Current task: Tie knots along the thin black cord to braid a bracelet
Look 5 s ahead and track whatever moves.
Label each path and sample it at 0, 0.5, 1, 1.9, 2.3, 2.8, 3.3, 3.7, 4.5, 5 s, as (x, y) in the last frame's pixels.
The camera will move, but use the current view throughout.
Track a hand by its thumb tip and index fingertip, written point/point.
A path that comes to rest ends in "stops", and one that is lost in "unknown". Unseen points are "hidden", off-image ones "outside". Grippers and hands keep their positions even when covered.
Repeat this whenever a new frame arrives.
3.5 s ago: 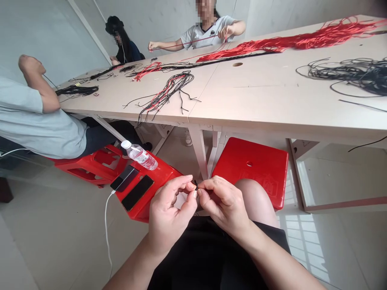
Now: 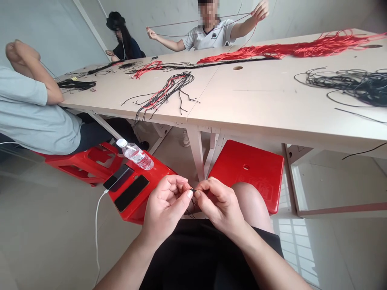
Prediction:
thin black braided cord: (193, 191) (190, 188) (188, 199) (199, 182) (203, 182) (201, 184) (203, 190) (204, 189) (205, 194) (205, 195)
left hand: (191, 190)/(187, 185) (191, 189)/(189, 187) (188, 203)/(181, 200) (197, 183)/(193, 175) (200, 186)/(196, 175) (199, 188)/(195, 178) (200, 199)/(190, 176) (203, 194)/(187, 172) (204, 204)/(189, 175) (197, 203)/(200, 181)
right hand: (198, 192)/(196, 199) (195, 193)/(194, 198) (198, 197)/(191, 196) (200, 191)/(200, 189) (207, 186)/(204, 186) (207, 191)/(202, 192) (208, 190)/(206, 196) (212, 190)/(211, 199) (216, 191)/(214, 201) (208, 198)/(208, 202)

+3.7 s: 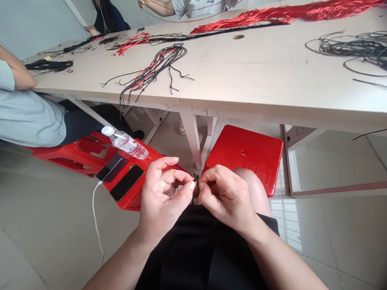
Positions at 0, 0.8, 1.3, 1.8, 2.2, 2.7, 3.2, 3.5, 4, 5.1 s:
thin black braided cord: (197, 180) (197, 186) (198, 186) (200, 186) (196, 182) (203, 187) (200, 185) (199, 183) (205, 185) (202, 185)
left hand: (195, 186)/(177, 161) (197, 196)/(179, 165) (191, 194)/(191, 171) (196, 189)/(183, 171) (192, 188)/(176, 166) (200, 189)/(185, 168) (195, 189)/(177, 168) (195, 189)/(174, 169) (200, 190)/(181, 168) (198, 189)/(177, 172)
right hand: (206, 181)/(205, 190) (211, 182)/(209, 193) (201, 189)/(202, 193) (213, 183)/(211, 193) (202, 186)/(199, 190) (209, 184)/(211, 197) (205, 185)/(202, 191) (218, 179)/(212, 187) (215, 183)/(212, 197) (206, 184)/(207, 191)

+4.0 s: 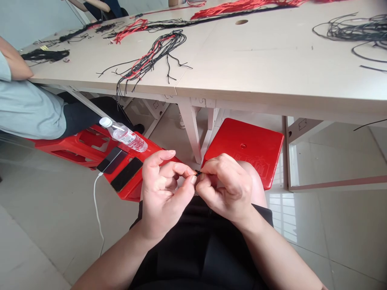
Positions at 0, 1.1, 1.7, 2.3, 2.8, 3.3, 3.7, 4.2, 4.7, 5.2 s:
thin black braided cord: (198, 173) (195, 172) (192, 172) (191, 167) (198, 178) (172, 164) (184, 176) (192, 183) (195, 184) (199, 193)
left hand: (194, 178)/(174, 155) (191, 177)/(169, 159) (187, 179)/(166, 161) (184, 173)/(163, 156) (188, 177)/(169, 164) (163, 169)/(146, 160) (181, 181)/(163, 167) (186, 190)/(184, 176) (189, 188)/(193, 182) (196, 192)/(196, 191)
right hand: (209, 171)/(205, 184) (200, 172)/(199, 179) (197, 174)/(197, 177) (201, 168)/(204, 174) (225, 172)/(231, 168) (259, 145)/(266, 136) (192, 182)/(184, 184) (200, 183)/(199, 193) (202, 184)/(199, 193) (207, 188)/(208, 201)

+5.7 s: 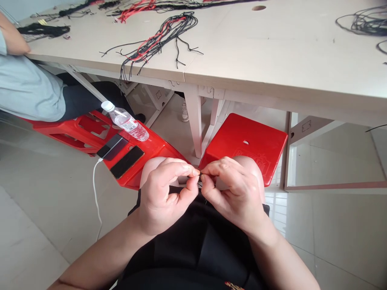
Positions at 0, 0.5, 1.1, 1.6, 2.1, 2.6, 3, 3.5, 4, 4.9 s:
thin black braided cord: (200, 176) (205, 178) (203, 178) (207, 174) (202, 167) (200, 165) (205, 163) (201, 166) (204, 186) (200, 176)
left hand: (192, 179)/(196, 172) (199, 179)/(204, 177) (195, 178)/(196, 172) (200, 178)/(199, 175) (195, 174)/(187, 164) (193, 169)/(177, 156) (187, 166)/(172, 154) (190, 163)/(180, 157) (204, 184)/(196, 175) (158, 169)/(165, 163)
right hand: (207, 174)/(205, 183) (212, 175)/(212, 185) (217, 170)/(217, 174) (216, 171)/(217, 177) (222, 158)/(217, 165) (218, 161)/(216, 158) (263, 141)/(260, 167) (312, 164)/(330, 156) (209, 189)/(205, 192) (264, 169)/(261, 171)

